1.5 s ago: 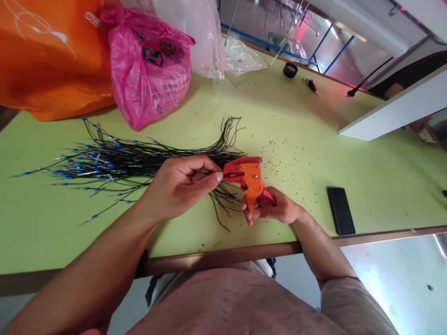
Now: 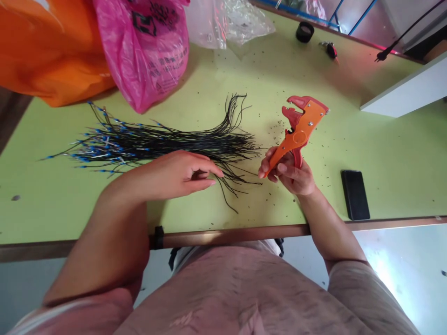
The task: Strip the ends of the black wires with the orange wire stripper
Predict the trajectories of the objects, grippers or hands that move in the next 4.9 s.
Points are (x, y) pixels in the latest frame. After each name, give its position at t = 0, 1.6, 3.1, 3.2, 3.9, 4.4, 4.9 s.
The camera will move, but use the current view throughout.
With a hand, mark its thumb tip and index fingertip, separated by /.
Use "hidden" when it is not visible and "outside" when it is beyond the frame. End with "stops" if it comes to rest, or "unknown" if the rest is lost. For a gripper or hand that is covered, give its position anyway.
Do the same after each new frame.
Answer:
orange wire stripper: (299, 133) (257, 148) (258, 155) (256, 156) (255, 162) (254, 164) (253, 168)
black wire: (215, 176) hidden (205, 120) stops
black wire: hidden hidden (223, 144) (219, 144) (213, 147) (208, 151) (200, 154)
right hand: (279, 167)/(268, 156) (236, 174)/(236, 165) (255, 198)/(246, 183) (254, 200)/(244, 183) (252, 206)/(244, 191) (246, 205)/(247, 197) (242, 210)/(250, 207)

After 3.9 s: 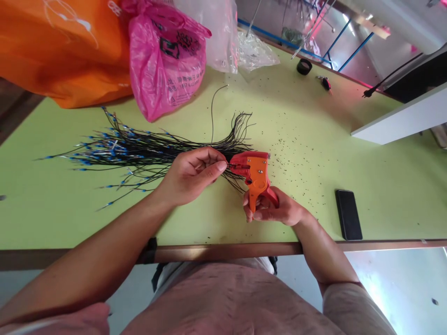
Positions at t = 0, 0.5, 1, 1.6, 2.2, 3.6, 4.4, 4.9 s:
orange wire stripper: (258, 177) (257, 179) (256, 183) (282, 168) (292, 155) (306, 155) (303, 155) (299, 156)
black wire: (228, 165) (225, 168) (220, 172) (218, 165) (152, 119) (176, 134) stops
left hand: (233, 167)/(222, 168) (236, 171)/(223, 173) (231, 173)/(216, 181) (223, 164)/(211, 170) (153, 118)/(148, 118) (237, 178)/(236, 176) (225, 172)/(225, 170) (220, 163)/(224, 161)
right hand: (253, 221)/(245, 205) (248, 220)/(248, 212) (244, 224)/(250, 222) (268, 210)/(253, 197) (269, 189)/(262, 177) (277, 182)/(271, 167) (274, 184)/(268, 168) (271, 187)/(265, 170)

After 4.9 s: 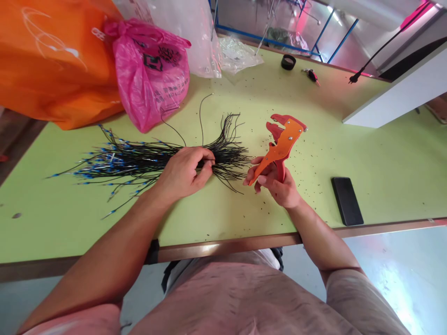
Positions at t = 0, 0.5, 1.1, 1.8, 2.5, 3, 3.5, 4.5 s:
orange wire stripper: (282, 146) (251, 166) (247, 170) (245, 172) (244, 175) (246, 171) (276, 145) (283, 144)
black wire: (212, 162) (220, 162) (215, 158) (214, 165) (211, 171) (212, 169) (183, 158) (174, 182)
left hand: (211, 163)/(216, 161) (216, 163)/(221, 166) (212, 161)/(214, 161) (216, 169)/(214, 174) (216, 176)/(207, 183) (213, 171)/(209, 180) (180, 159)/(181, 160) (175, 171)/(180, 169)
right hand: (258, 179)/(253, 164) (243, 205)/(236, 184) (249, 213)/(233, 192) (244, 213)/(233, 197) (237, 210)/(242, 210) (238, 203)/(250, 208) (261, 172)/(256, 167) (263, 170)/(257, 162)

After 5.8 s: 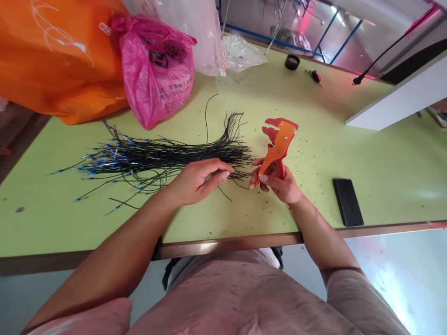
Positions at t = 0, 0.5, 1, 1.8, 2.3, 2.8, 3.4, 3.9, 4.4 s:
orange wire stripper: (279, 146) (256, 168) (248, 173) (251, 172) (271, 153) (266, 153) (262, 164) (249, 172) (246, 174)
black wire: (230, 173) (216, 156) (218, 162) (216, 168) (204, 165) hidden hidden hidden hidden
black wire: hidden hidden hidden hidden hidden (219, 194) (226, 167) (221, 165) (218, 166)
left hand: (228, 173)/(231, 174) (216, 154)/(214, 162) (222, 163)/(217, 169) (220, 168)/(211, 179) (206, 167)/(205, 170) (222, 197)/(225, 193) (225, 168)/(227, 170) (221, 167)/(220, 172) (218, 167)/(214, 177)
right hand: (260, 177)/(254, 166) (252, 207)/(240, 188) (246, 210)/(236, 193) (238, 202)/(254, 211) (252, 185)/(249, 177) (249, 182)/(247, 174) (261, 201)/(251, 190) (254, 208)/(242, 196) (244, 203)/(242, 201)

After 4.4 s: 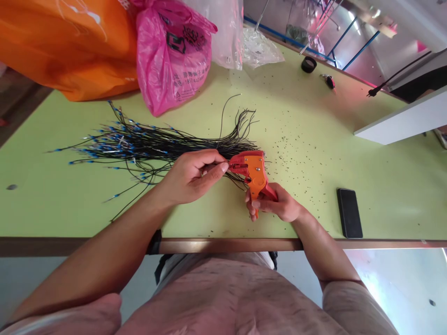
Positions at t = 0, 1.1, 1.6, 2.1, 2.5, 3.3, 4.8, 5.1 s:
orange wire stripper: (256, 176) (291, 153) (293, 152) (290, 155) (289, 154) (287, 153) (258, 126) (260, 126)
small bunch of black wires: hidden hidden hidden hidden hidden hidden (206, 185) (180, 199)
left hand: (230, 166)/(223, 175) (224, 167)/(222, 174) (223, 170)/(219, 173) (228, 178)/(227, 181) (233, 180)/(231, 183) (220, 202)/(234, 189) (212, 205)/(226, 200) (171, 218)/(179, 204)
right hand: (251, 206)/(248, 203) (284, 181)/(270, 176) (281, 180)/(269, 174) (276, 184)/(266, 175) (275, 185)/(265, 175) (266, 185)/(265, 175) (239, 147)/(243, 142) (238, 146)/(242, 143)

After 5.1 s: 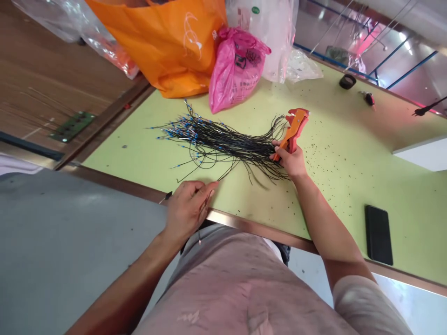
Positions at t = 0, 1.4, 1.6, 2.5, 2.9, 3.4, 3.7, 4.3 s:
orange wire stripper: (293, 131) (226, 149) (226, 148) (226, 140) (238, 136) (236, 133) (246, 131) (293, 118)
small bunch of black wires: (219, 180) (200, 171) (201, 170) (222, 164) (226, 165) (183, 119) (141, 102) (193, 83)
left hand: (210, 193)/(216, 183) (176, 198)/(169, 191) (194, 190)/(190, 173) (227, 172)/(229, 168) (231, 168)/(229, 168) (193, 117)/(204, 127) (110, 86)/(124, 85) (203, 87)/(213, 96)
right hand: (271, 146)/(274, 144) (229, 171)/(230, 167) (227, 171)/(230, 166) (225, 169)/(232, 162) (229, 175)/(231, 158) (243, 153)/(243, 145) (247, 147)/(247, 147) (275, 149)/(282, 137)

